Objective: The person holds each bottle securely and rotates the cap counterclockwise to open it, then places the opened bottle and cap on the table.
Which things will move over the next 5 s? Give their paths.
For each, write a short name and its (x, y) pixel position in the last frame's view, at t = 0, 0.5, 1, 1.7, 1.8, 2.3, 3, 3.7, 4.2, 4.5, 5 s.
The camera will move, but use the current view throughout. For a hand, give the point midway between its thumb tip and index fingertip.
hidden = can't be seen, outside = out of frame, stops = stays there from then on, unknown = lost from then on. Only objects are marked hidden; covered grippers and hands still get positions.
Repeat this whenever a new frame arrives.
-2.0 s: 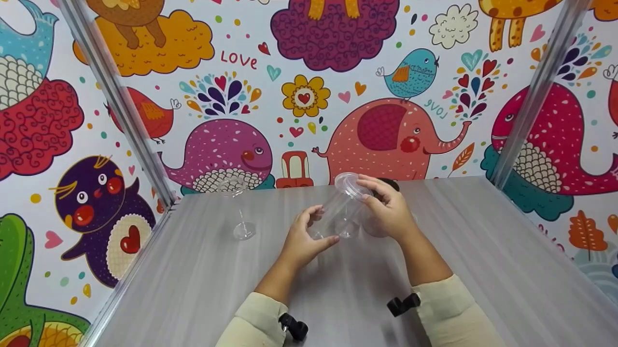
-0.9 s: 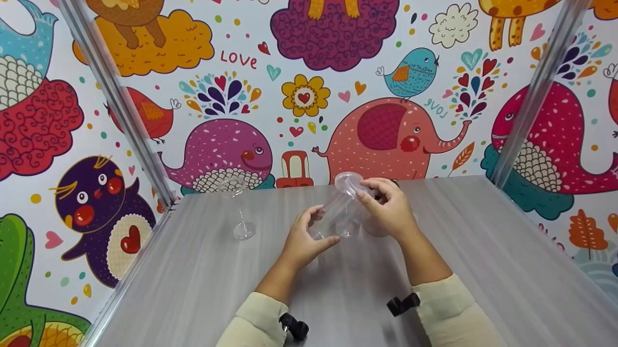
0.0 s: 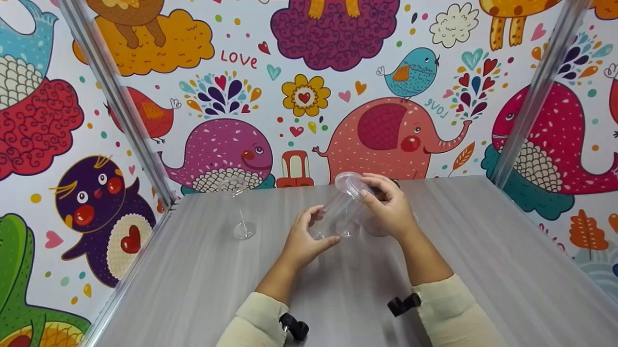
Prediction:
clear plastic bottle: (338, 209) (339, 211) (338, 210) (338, 210) (338, 210) (339, 211) (338, 210) (339, 212) (337, 209) (331, 206) (319, 204)
clear screw cap: (360, 188) (362, 190) (359, 189) (361, 189) (361, 189) (362, 190) (360, 188) (364, 191) (367, 187) (373, 182) (383, 180)
left hand: (332, 226) (334, 227) (333, 227) (333, 227) (333, 227) (333, 227) (333, 227) (335, 229) (331, 226) (325, 222) (315, 220)
right hand: (361, 192) (358, 194) (358, 195) (359, 195) (358, 193) (358, 195) (359, 194) (357, 193) (363, 188) (371, 182) (382, 181)

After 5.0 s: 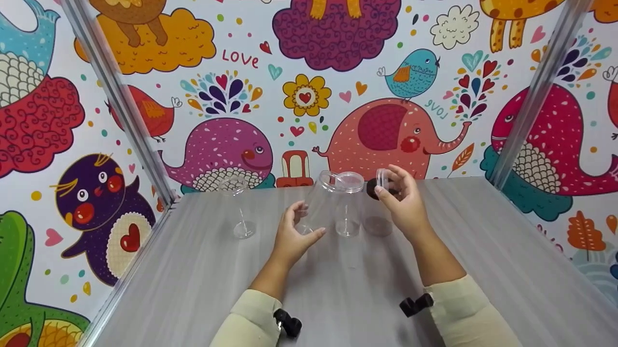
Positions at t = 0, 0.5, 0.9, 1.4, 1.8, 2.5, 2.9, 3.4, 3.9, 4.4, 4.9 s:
clear plastic bottle: (320, 203) (299, 199) (285, 199) (276, 204) stops
clear screw cap: (383, 180) (411, 183) (424, 189) (427, 199) (427, 206) (425, 216) stops
left hand: (315, 219) (297, 216) (283, 214) (278, 218) (276, 219) (275, 220) (274, 223) (271, 222) (269, 220) (266, 215) (275, 212)
right hand: (383, 181) (407, 180) (428, 185) (431, 198) (434, 207) (433, 220) (429, 224) (430, 223) (430, 217) (424, 199) (418, 189)

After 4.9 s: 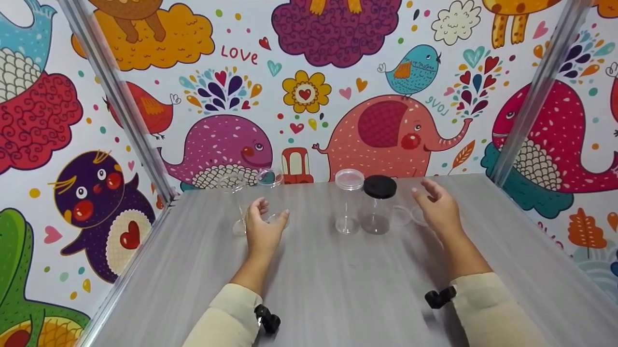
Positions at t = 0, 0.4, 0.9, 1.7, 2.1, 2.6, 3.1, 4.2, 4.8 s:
clear plastic bottle: (349, 205) (349, 205) (349, 205) (349, 205) (348, 206) (348, 206) (340, 207) hidden (334, 210)
left hand: (275, 209) (297, 214) (318, 221) (340, 221) (341, 219) (345, 220) (335, 221) unknown
right hand: (418, 186) (409, 183) (396, 182) (384, 181) (379, 182) (376, 183) (375, 183) (357, 186) (347, 190)

